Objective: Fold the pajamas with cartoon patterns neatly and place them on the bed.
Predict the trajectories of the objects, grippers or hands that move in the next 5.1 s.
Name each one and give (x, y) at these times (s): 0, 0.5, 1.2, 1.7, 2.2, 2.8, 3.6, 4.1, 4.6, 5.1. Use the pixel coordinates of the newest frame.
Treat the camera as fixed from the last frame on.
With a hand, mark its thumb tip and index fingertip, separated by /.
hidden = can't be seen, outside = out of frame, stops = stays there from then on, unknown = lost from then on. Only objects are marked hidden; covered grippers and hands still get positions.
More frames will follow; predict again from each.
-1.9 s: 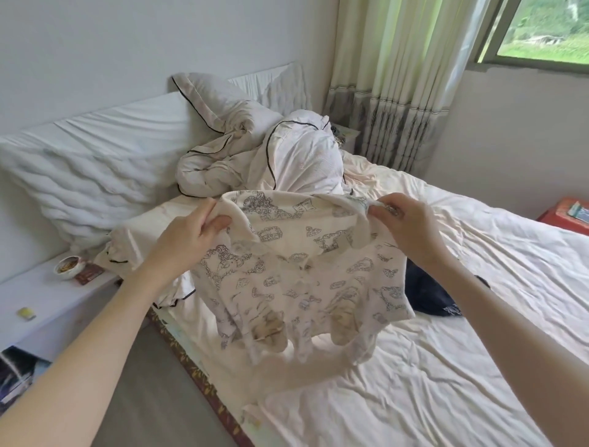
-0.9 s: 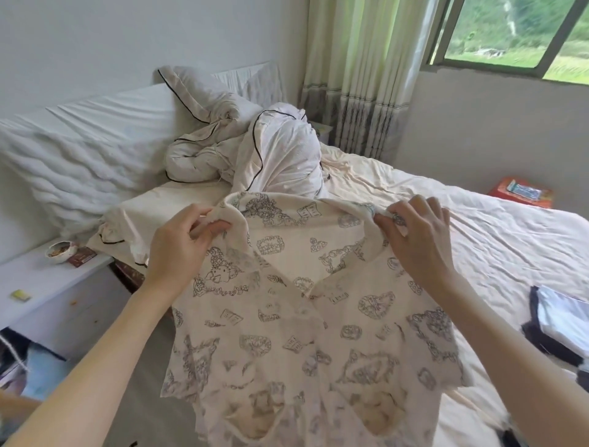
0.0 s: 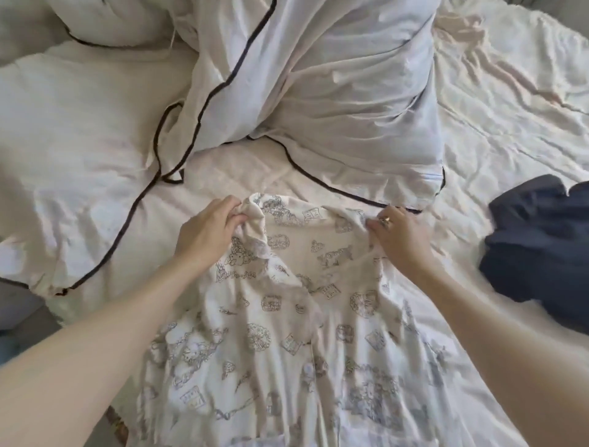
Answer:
white cartoon-patterned pajama shirt: (308, 359) (305, 352) (300, 353) (301, 354) (304, 367) (298, 377) (263, 379) (257, 385) (252, 385) (242, 387)
left hand: (244, 208)/(238, 209) (279, 202)/(273, 202) (244, 212)/(245, 213) (226, 224)/(225, 221) (186, 311)/(186, 309) (126, 272)/(124, 278) (70, 333)/(69, 337) (41, 304)/(32, 313) (30, 315)/(17, 325) (10, 351)/outside
right hand: (369, 214)/(377, 220) (329, 211)/(331, 211) (353, 217)/(350, 222) (355, 216)/(364, 208) (236, 344)/(239, 313) (233, 348)/(239, 312) (133, 362)/(135, 368) (99, 364)/(94, 361) (89, 360)/(85, 356) (94, 373)/(94, 371)

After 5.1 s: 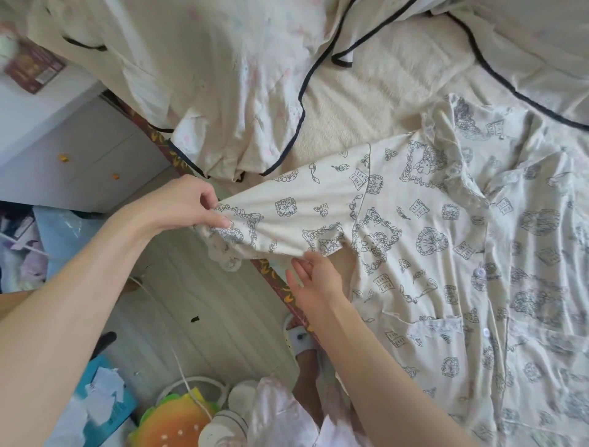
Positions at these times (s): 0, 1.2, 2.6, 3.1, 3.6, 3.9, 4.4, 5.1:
white cartoon-patterned pajama shirt: (460, 281) (460, 282) (456, 280) (465, 301) (472, 297) (472, 297) (484, 307) (446, 278)
left hand: (232, 227)/(214, 218) (209, 209)/(203, 220) (329, 320)/(323, 319) (317, 400)/(320, 415) (366, 424)/(355, 404) outside/(470, 435) outside (502, 397)/(508, 362)
right hand: (297, 255)/(297, 254) (288, 260)/(287, 264) (474, 405)/(473, 369) outside/(498, 429) outside outside outside/(449, 435) outside

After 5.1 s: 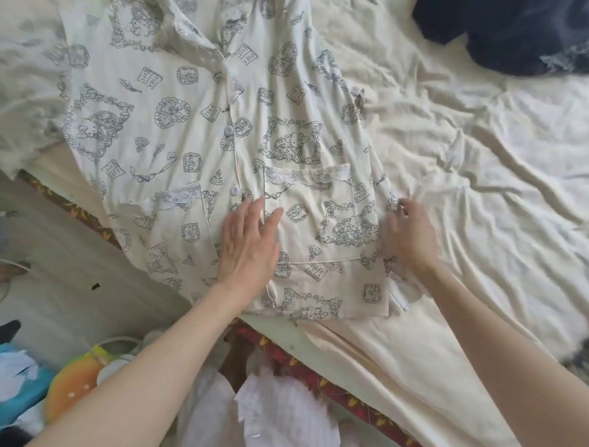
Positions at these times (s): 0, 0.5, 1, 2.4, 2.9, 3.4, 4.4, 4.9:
white cartoon-patterned pajama shirt: (235, 152) (228, 149) (223, 155) (232, 150) (254, 123) (240, 141) (233, 145) (233, 143)
left hand: (272, 242)/(273, 208) (283, 231)/(285, 194) (307, 162)/(289, 94) (317, 146)/(297, 85) (383, 106)/(374, 121) (307, 112)/(301, 118) (183, 150)/(184, 147) (147, 158)/(150, 161)
right hand: (390, 216)/(393, 208) (554, 99)/(547, 91) (427, 65)/(424, 65) (460, 137)/(471, 125) (370, 141)/(359, 136) (372, 167)/(383, 152) (264, 219)/(267, 219) (347, 205)/(361, 191)

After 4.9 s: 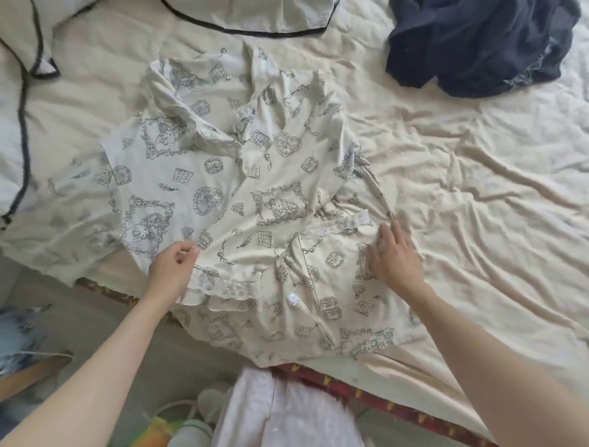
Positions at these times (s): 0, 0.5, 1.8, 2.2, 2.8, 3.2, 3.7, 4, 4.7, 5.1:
white cartoon-patterned pajama shirt: (262, 212) (262, 212) (267, 201) (273, 200) (256, 214) (248, 216) (243, 221) (242, 217) (231, 221) (269, 216)
left hand: (196, 245)/(196, 246) (240, 165)/(244, 157) (303, 84)/(295, 82) (212, 203)/(210, 197) (187, 264)/(187, 261) (158, 277)/(161, 273) (23, 232)/(13, 215) (14, 245)/(8, 228) (10, 237)/(5, 252) (169, 227)/(170, 210)
right hand: (374, 243)/(382, 226) (354, 169)/(345, 173) (357, 156)/(350, 157) (301, 213)/(298, 215) (222, 291)/(231, 293) (243, 283)/(251, 292) (159, 265)/(149, 221) (169, 266)/(156, 219) (177, 257)/(171, 223) (261, 271)/(258, 238)

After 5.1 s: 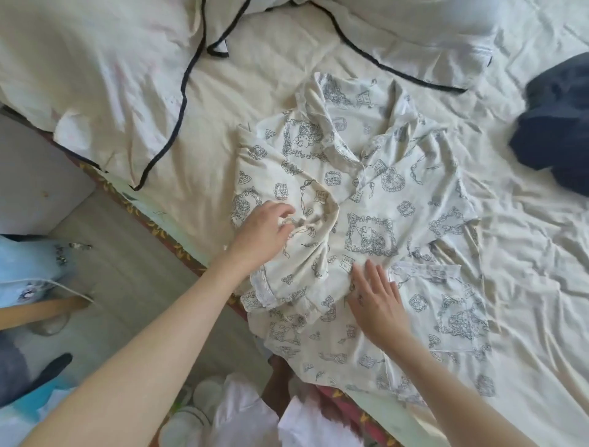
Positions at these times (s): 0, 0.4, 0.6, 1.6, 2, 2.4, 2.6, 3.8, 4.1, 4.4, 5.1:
white cartoon-patterned pajama shirt: (359, 240) (359, 238) (360, 242) (358, 235) (348, 235) (347, 232) (348, 230) (354, 240) (367, 264) (378, 318) (405, 267)
left hand: (293, 223)/(294, 207) (281, 258)/(268, 231) (271, 258)/(251, 242) (382, 308)/(394, 267) (411, 329)/(432, 294) (373, 314)/(387, 287) (360, 326)/(374, 295) (259, 354)/(259, 362) (242, 375)/(245, 390) (227, 428)/outside (238, 252)/(236, 249)
right hand: (350, 291)/(355, 258) (358, 293)/(355, 264) (374, 304)/(371, 276) (428, 270)/(433, 284) (482, 297)/(475, 302) (449, 294)/(448, 302) (448, 301)/(449, 304) (466, 356)/(467, 367) (490, 380)/(494, 392) (516, 446)/outside (554, 284)/(553, 283)

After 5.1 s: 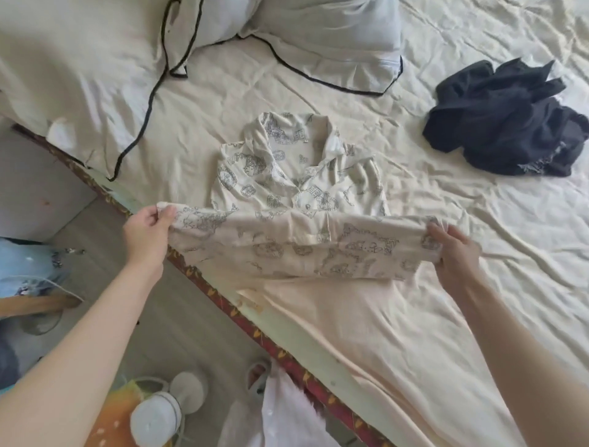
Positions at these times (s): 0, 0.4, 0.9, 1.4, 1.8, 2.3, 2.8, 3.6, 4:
white cartoon-patterned pajama shirt: (299, 212) (299, 205) (297, 186) (293, 182) (295, 178) (295, 178) (292, 180) (340, 185) (336, 182)
left hand: (169, 205)/(170, 205) (211, 203)/(211, 208) (198, 145)/(196, 148) (202, 132)/(197, 129) (260, 137)/(266, 114) (222, 232)/(212, 212) (199, 239)/(197, 238) (386, 215)/(390, 200) (320, 243)/(320, 212)
right hand: (426, 225)/(424, 224) (394, 204)/(393, 216) (395, 167)/(398, 168) (381, 139)/(381, 138) (324, 140)/(321, 122) (323, 234)/(319, 223) (317, 251)/(314, 227) (407, 202)/(386, 207) (382, 214)/(390, 217)

